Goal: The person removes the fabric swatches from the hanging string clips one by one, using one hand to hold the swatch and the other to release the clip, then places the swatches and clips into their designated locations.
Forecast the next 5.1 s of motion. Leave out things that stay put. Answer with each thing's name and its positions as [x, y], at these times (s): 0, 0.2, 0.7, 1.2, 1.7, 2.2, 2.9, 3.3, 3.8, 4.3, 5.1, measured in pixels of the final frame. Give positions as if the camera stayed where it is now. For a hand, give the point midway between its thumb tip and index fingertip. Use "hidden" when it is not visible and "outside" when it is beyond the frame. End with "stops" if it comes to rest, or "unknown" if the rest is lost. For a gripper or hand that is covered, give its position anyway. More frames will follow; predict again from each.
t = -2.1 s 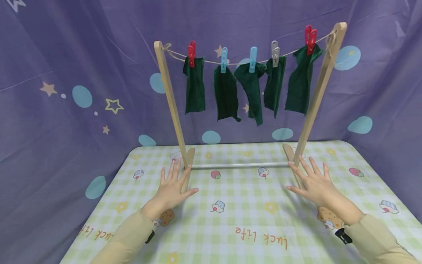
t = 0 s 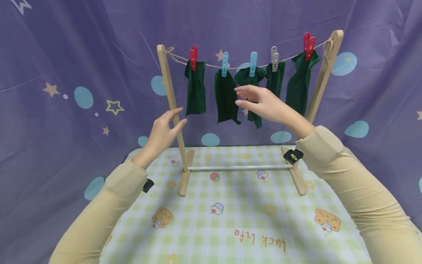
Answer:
red clothespin: [193, 58] [193, 58] [193, 58] [193, 58] [194, 58] [194, 59] [195, 57] [198, 57] [200, 50] [202, 46] [214, 81]
green fabric swatch: [195, 89] [195, 89] [195, 89] [195, 89] [195, 90] [194, 91] [193, 90] [193, 90] [194, 92] [185, 122] [172, 140]
left hand: [180, 115] [181, 109] [183, 100] [185, 100] [183, 104] [183, 106] [181, 104] [179, 103] [178, 105] [176, 111] [163, 130]
right hand: [231, 97] [224, 86] [208, 69] [197, 56] [193, 51] [190, 50] [191, 50] [195, 48] [197, 42] [200, 38] [214, 73]

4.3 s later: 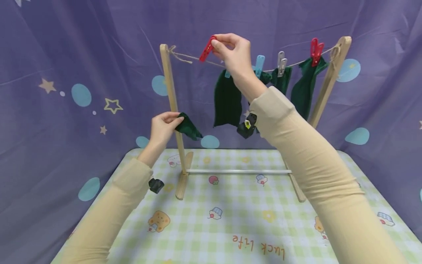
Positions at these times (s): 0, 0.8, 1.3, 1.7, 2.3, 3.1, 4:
red clothespin: [208, 49] [223, 87] [249, 121] [267, 142] [280, 167] [285, 184] [285, 189]
green fabric swatch: [189, 127] [181, 148] [178, 162] [176, 173] [172, 188] [163, 200] [159, 216]
left hand: [177, 116] [165, 135] [159, 146] [153, 157] [146, 173] [138, 189] [124, 215]
right hand: [206, 40] [221, 78] [245, 115] [263, 138] [276, 164] [283, 182] [282, 189]

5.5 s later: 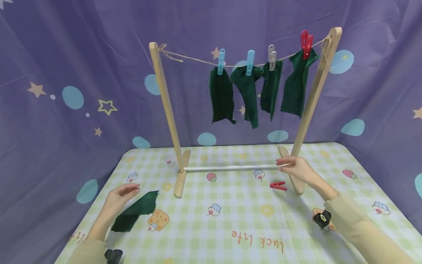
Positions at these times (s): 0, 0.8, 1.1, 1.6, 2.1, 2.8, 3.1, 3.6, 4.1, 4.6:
left hand: [133, 188] [173, 156] [182, 147] [193, 131] [200, 118] [207, 113] stops
right hand: [273, 165] [258, 131] [252, 119] [240, 96] [234, 77] [224, 59] [220, 55] [218, 54] stops

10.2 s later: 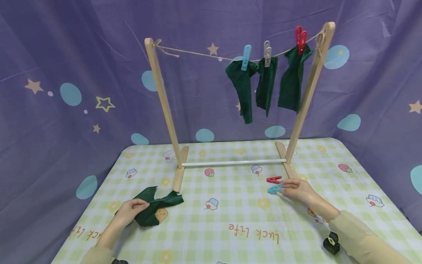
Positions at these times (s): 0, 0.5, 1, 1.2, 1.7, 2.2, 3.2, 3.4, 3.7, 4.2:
green fabric swatch: [154, 209] [151, 212] [148, 215] [148, 215] [136, 227] stops
left hand: [144, 205] [138, 213] [136, 215] [136, 210] [148, 193] [172, 170] [207, 126] [214, 120] [226, 115] [231, 111]
right hand: [277, 185] [277, 189] [277, 190] [277, 188] [276, 170] [270, 144] [260, 92] [257, 80] [253, 64] [251, 52]

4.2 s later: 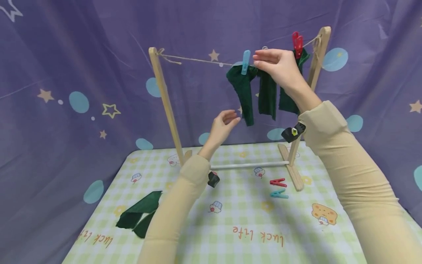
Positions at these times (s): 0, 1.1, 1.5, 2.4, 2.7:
left hand: [232, 114] [242, 112] [244, 114] [236, 116] [233, 115]
right hand: [250, 58] [243, 53] stops

